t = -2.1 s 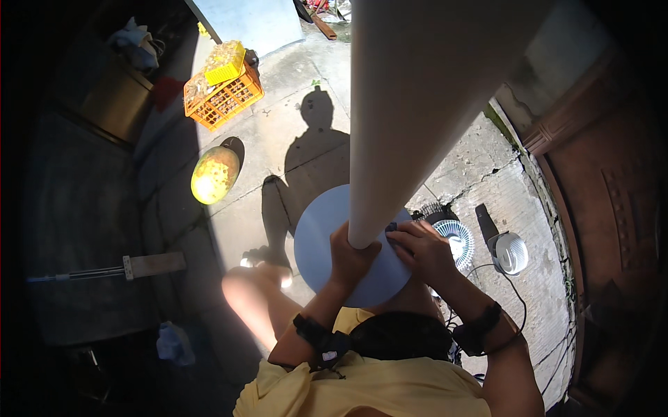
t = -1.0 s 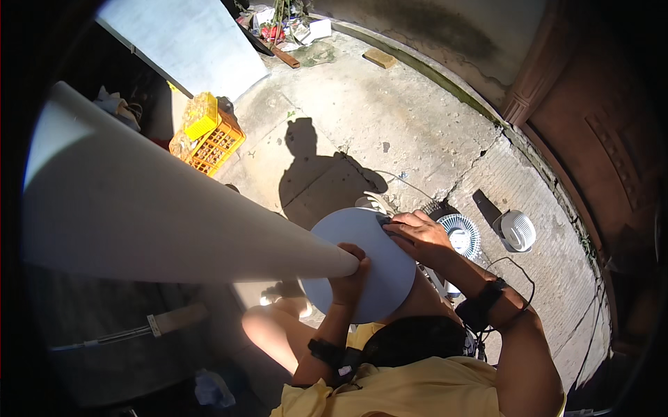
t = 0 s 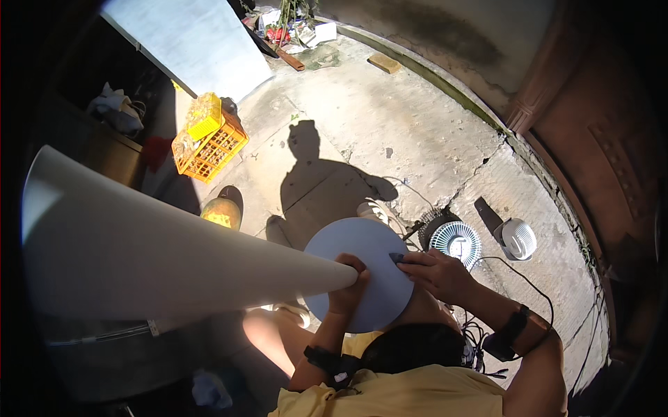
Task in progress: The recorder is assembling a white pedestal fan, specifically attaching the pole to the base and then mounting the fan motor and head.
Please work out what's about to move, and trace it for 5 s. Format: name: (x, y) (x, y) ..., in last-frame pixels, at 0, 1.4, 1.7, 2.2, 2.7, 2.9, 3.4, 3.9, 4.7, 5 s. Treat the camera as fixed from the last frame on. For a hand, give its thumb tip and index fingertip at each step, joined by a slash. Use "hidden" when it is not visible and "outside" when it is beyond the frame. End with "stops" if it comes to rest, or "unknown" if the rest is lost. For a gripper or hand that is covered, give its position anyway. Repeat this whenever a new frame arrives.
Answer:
dark grey cloth: (398, 257) (375, 245) (369, 231) (378, 253) (394, 252) (397, 283) (397, 274) (393, 247) (437, 267) (388, 220)
right hand: (413, 275)/(404, 262) (398, 260)/(383, 247) (388, 245)/(372, 233) (397, 266)/(382, 254) (399, 262)/(400, 253) (403, 285)/(406, 282) (401, 273)/(405, 267) (398, 253)/(401, 248) (385, 280)/(383, 276) (389, 224)/(388, 215)

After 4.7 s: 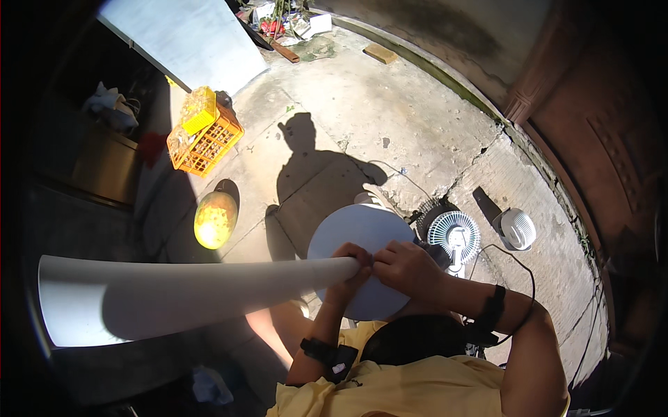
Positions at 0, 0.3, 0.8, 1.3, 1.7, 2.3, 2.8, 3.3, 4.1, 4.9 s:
white fan pole with round base: (352, 266) (354, 261) (337, 255) (353, 253) (351, 258) (353, 259) (354, 258) (355, 258) (354, 259) (347, 264)
dark grey cloth: (434, 255) (384, 209) (415, 227) (423, 241) (398, 252) (396, 231) (393, 232) (447, 191) (380, 227) (397, 241)
left hand: (369, 263)/(361, 257) (367, 260)/(362, 254) (350, 243)/(342, 242) (369, 243)/(358, 241) (366, 246)/(356, 242) (365, 248)/(356, 244) (367, 246)/(360, 244) (370, 247)/(361, 243) (369, 250)/(360, 246) (361, 251)/(352, 249)
right hand: (382, 269)/(380, 265) (385, 213)/(384, 203) (399, 222)/(403, 213) (415, 239)/(419, 222) (403, 252)/(403, 245) (400, 237)/(400, 233) (397, 236)/(399, 231) (446, 205)/(443, 176) (390, 249)/(374, 234) (404, 259)/(389, 237)

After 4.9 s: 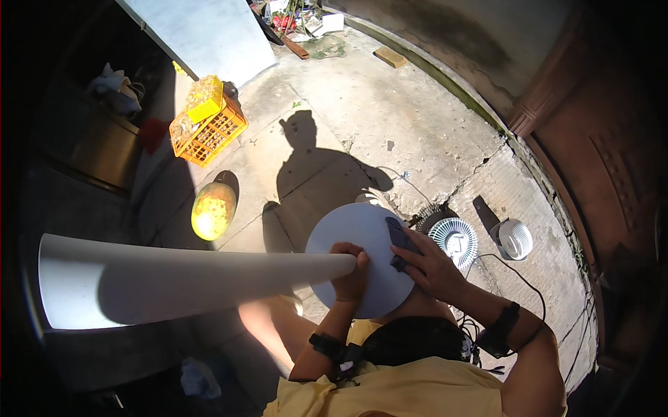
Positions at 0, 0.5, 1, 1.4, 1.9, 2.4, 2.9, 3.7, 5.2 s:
dark grey cloth: (401, 243) (359, 192) (413, 212) (391, 280) (395, 265) (402, 267) (402, 278) (386, 298) (379, 281)
right hand: (407, 261)/(393, 239) (364, 210)/(350, 187) (410, 223)/(408, 197) (406, 283)/(407, 277) (412, 275)/(411, 270) (418, 277)/(416, 270) (418, 283)/(415, 279) (403, 306)/(406, 298) (396, 292)/(392, 281)

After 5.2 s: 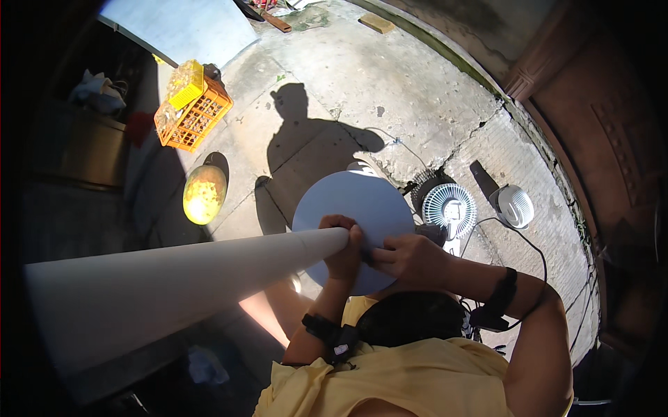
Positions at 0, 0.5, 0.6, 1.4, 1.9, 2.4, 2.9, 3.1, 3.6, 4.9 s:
dark grey cloth: (369, 255) (423, 248) (421, 251) (374, 214) (380, 211) (385, 191) (385, 248) (367, 210) (377, 165) (371, 168)
right hand: (388, 266)/(383, 255) (381, 273)/(375, 259) (379, 290)/(372, 274) (388, 240)/(390, 231) (396, 232)/(389, 222) (397, 203)/(393, 196) (401, 255)/(398, 251) (382, 217)/(378, 213) (325, 179)/(317, 176) (317, 175)/(310, 169)

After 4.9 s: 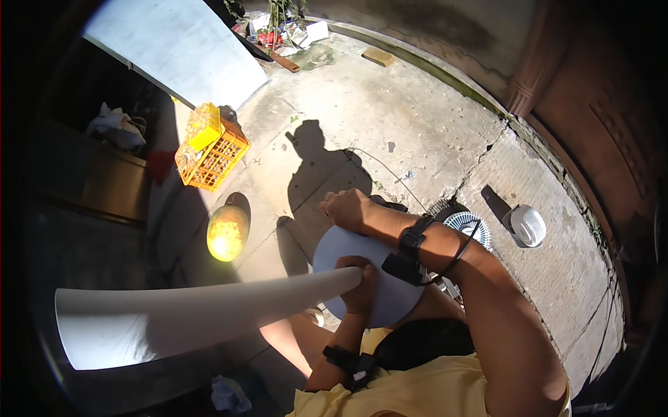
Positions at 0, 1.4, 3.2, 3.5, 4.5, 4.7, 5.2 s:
white fan pole with round base: (355, 276) (358, 278) (355, 271) (355, 273) (341, 274) (312, 281) (297, 293)
dark grey cloth: (384, 204) (397, 244) (374, 206) (431, 241) (382, 284) (409, 224) (410, 247)
left hand: (370, 263)/(363, 260) (373, 264)/(364, 261) (365, 260)/(359, 258) (366, 260)/(357, 258) (348, 256)/(341, 258) (304, 265)/(297, 265) (276, 295)/(282, 295)
right hand: (334, 215)/(328, 209) (411, 265)/(396, 243) (381, 206)/(373, 192) (422, 222)/(414, 211) (402, 309)/(387, 298) (415, 241)/(404, 227) (407, 215)/(388, 190)

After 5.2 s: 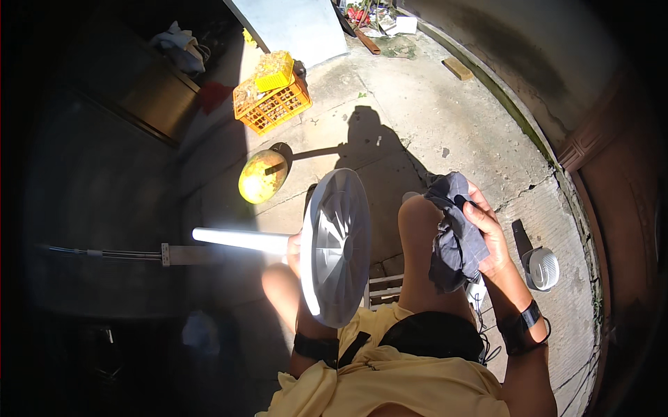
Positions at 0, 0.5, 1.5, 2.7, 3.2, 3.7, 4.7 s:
white fan pole with round base: (324, 247) (326, 257) (323, 271) (296, 272) (298, 266) (283, 259) (284, 257)
dark grey cloth: (454, 231) (402, 218) (352, 211) (331, 271) (390, 248) (393, 314) (373, 266)
left hand: (302, 242)/(307, 244) (315, 262)/(321, 263) (313, 266)/(319, 266) (285, 275)/(291, 273) (278, 262)/(285, 260) (271, 246)/(277, 245) (272, 239)/(277, 238)
right hand: (463, 200)/(450, 175) (400, 214)/(400, 166) (360, 212)/(347, 183) (357, 277)/(337, 276) (353, 220)/(358, 212) (360, 297)/(366, 303) (347, 232)/(339, 214)

